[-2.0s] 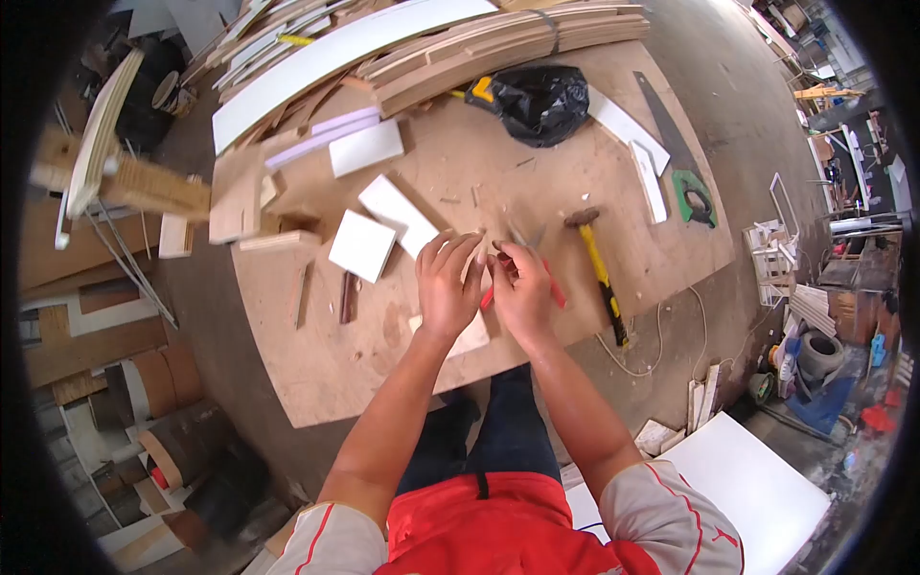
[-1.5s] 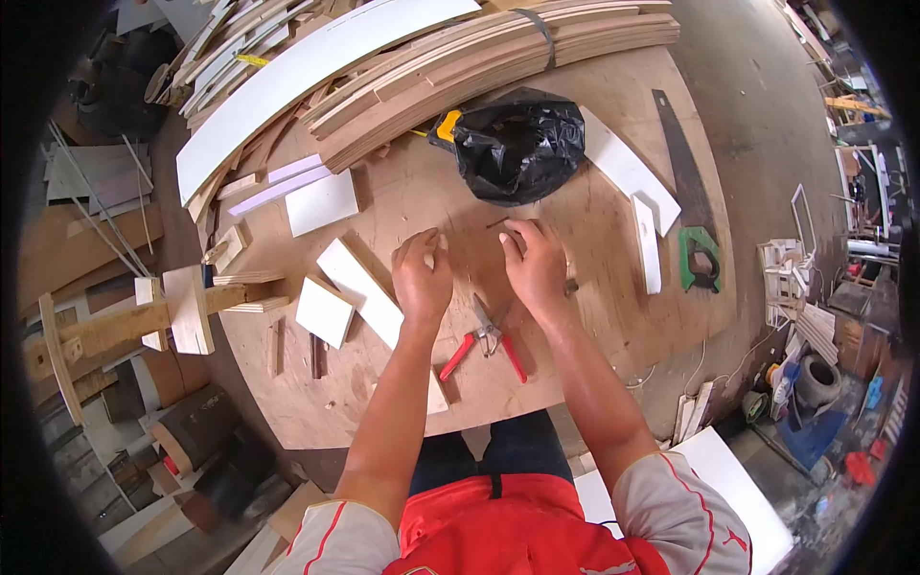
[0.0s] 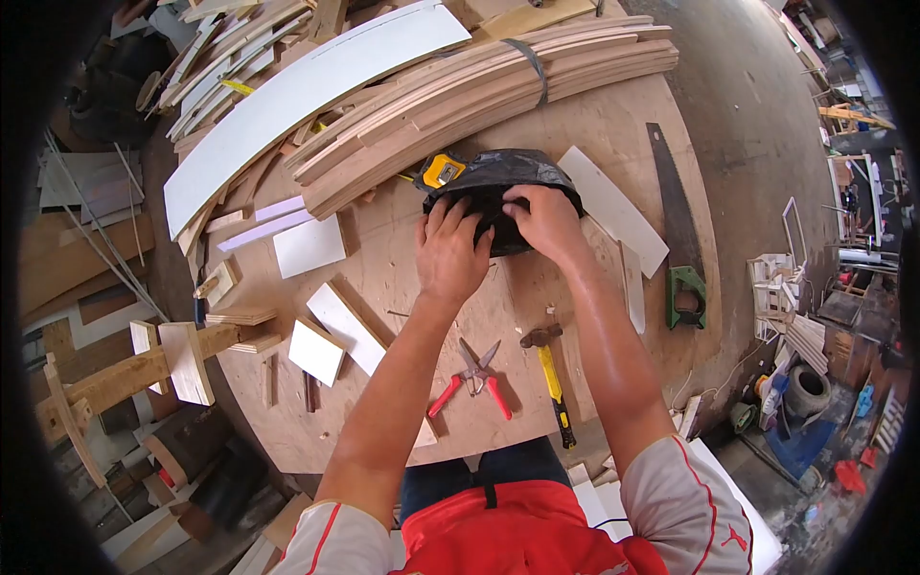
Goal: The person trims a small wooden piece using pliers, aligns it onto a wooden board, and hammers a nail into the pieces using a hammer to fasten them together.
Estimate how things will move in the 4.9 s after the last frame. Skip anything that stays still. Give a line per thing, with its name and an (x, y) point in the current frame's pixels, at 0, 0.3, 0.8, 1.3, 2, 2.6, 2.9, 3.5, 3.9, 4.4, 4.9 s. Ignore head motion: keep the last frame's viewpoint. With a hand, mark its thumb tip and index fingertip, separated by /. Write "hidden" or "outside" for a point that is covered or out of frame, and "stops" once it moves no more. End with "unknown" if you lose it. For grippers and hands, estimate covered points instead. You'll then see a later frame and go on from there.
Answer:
small pale wooden board: (424, 433) (424, 433) (424, 433) (424, 433) (408, 429) (408, 427) (407, 426) (407, 429) (407, 431) (409, 423) (409, 403)
small metal nail: hidden hidden (503, 238) (450, 358) (390, 439) (393, 439) (392, 441) (385, 442) (381, 443) hidden hidden
black plastic bag: (502, 197) (499, 195) (523, 208) stops
left hand: (487, 230)/(478, 215) (488, 234)/(478, 220) (496, 247)/(493, 241) (448, 370)/(442, 356) (396, 440)/(386, 430) (397, 439)/(386, 433) (394, 437)/(384, 430) stops
right hand: (510, 205)/(509, 200) (505, 195)/(508, 192) (513, 234)/(513, 228) (460, 355)/(462, 342) (399, 440)/(399, 437) (399, 440)/(400, 437) (397, 439)/(397, 438) (391, 443)/(391, 442) (389, 446)/(387, 444) (387, 440)/(384, 436) (387, 436)/(383, 434)

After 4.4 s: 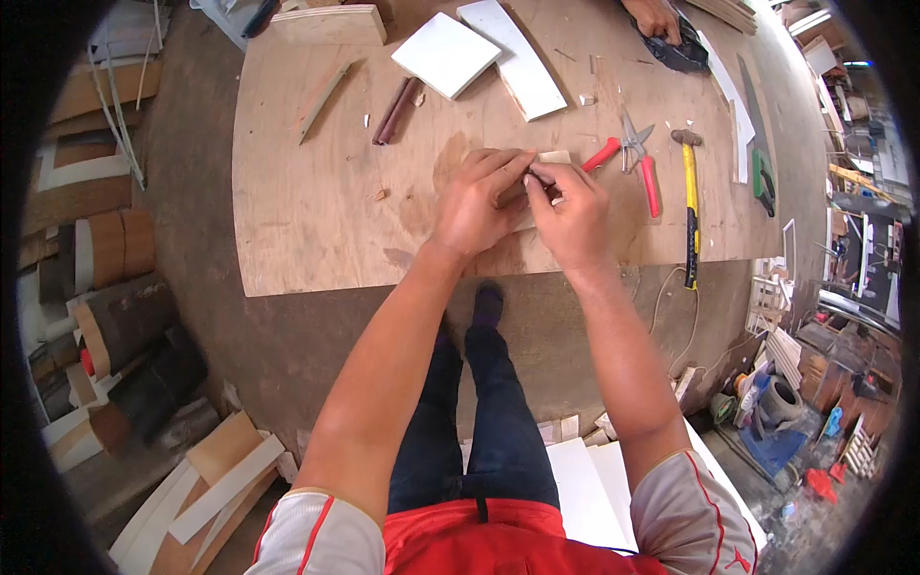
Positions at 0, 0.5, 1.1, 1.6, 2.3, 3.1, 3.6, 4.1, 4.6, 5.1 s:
yellow-handled hammer: (691, 191) (691, 191) (691, 191) (691, 191) (691, 191) (691, 191) (691, 191) (698, 191) (598, 233) (577, 232)
small pale wooden board: (535, 194) (545, 162) (540, 198) (534, 201) (535, 202) (537, 199) (546, 191) (547, 190) (542, 201) (538, 202)
left hand: (523, 198)/(533, 153) (519, 203)/(532, 151) (529, 198)/(531, 151) (525, 198)/(532, 153) (524, 197)/(530, 151) (525, 195)/(530, 156) (533, 186)/(529, 176) stops
right hand: (533, 178)/(535, 166) (530, 177)/(534, 161) (557, 180)/(561, 175) (547, 177)/(548, 172) (550, 174)/(547, 169) (545, 181)/(542, 174) (638, 182)/(665, 165) (689, 219)/(694, 206) (604, 278)/(619, 233) (589, 280)/(600, 234)

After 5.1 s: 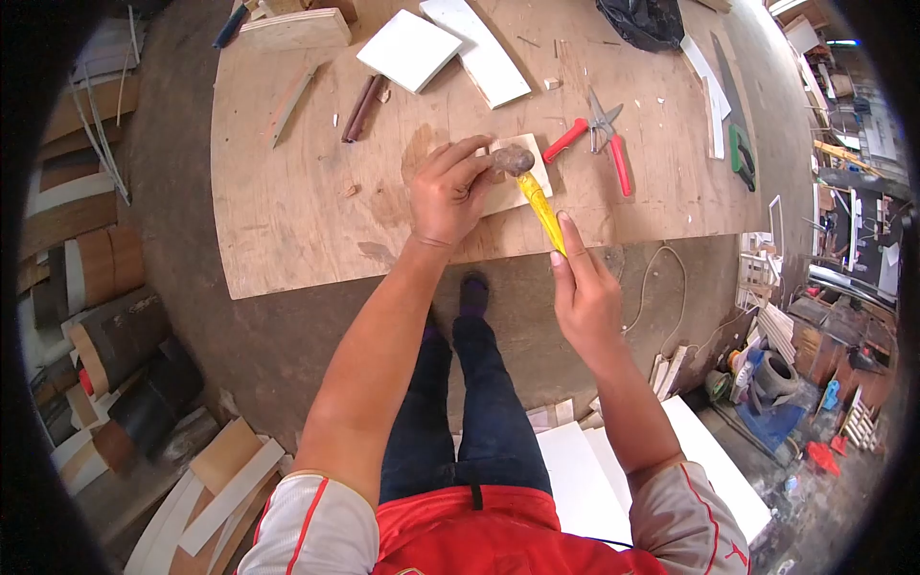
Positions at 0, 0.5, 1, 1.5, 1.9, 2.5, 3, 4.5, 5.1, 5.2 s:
yellow-handled hammer: (543, 213) (568, 216) (557, 206) (572, 201) (561, 202) (551, 200) (560, 190) (492, 115) (507, 114) (513, 112)
left hand: (495, 171)/(490, 161) (499, 167)/(492, 138) stops
right hand: (558, 260)/(566, 214) (574, 259)/(586, 216) (566, 252)/(577, 207) (576, 248)/(587, 201) (571, 249)/(581, 203) (568, 246)/(574, 200) (579, 245)/(584, 195) (494, 156)/(514, 169) (500, 152)/(516, 169) (503, 150)/(514, 168)

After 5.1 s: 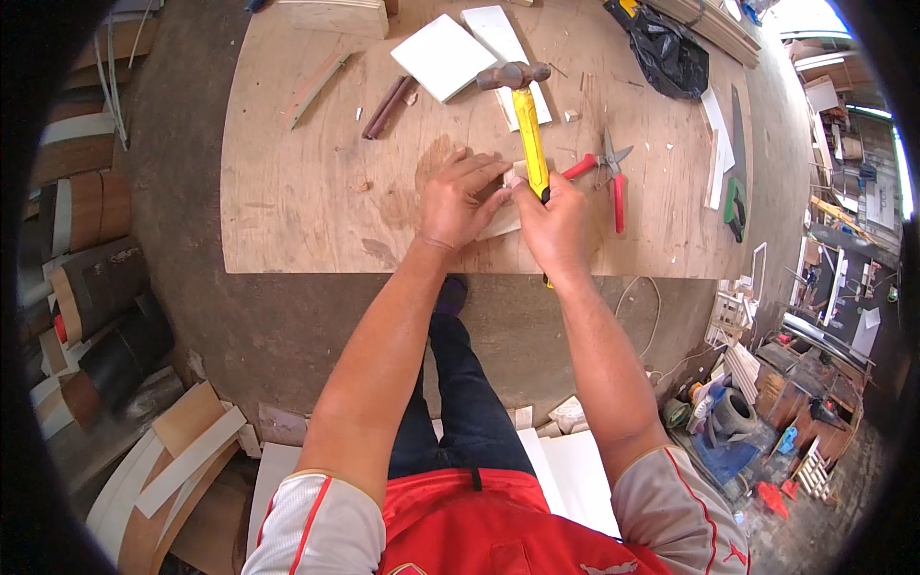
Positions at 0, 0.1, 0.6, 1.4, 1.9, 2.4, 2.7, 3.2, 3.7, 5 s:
yellow-handled hammer: (532, 149) (538, 150) (549, 159) (597, 238) (566, 240) (558, 236) (551, 235) (598, 239) (550, 242) (586, 257)
small pale wooden board: (503, 211) (504, 210) (513, 202) (519, 200) (521, 202) (519, 202) (517, 203) (522, 197) (518, 206) (524, 199)
right hand: (515, 179)/(526, 196) (517, 178)/(524, 196) (537, 190)/(535, 186) (590, 277)/(609, 234) (569, 276)/(584, 235) (563, 276)/(576, 238) (558, 274)/(570, 235) (587, 275)/(608, 236) (562, 279)/(581, 240) (565, 281)/(587, 243)

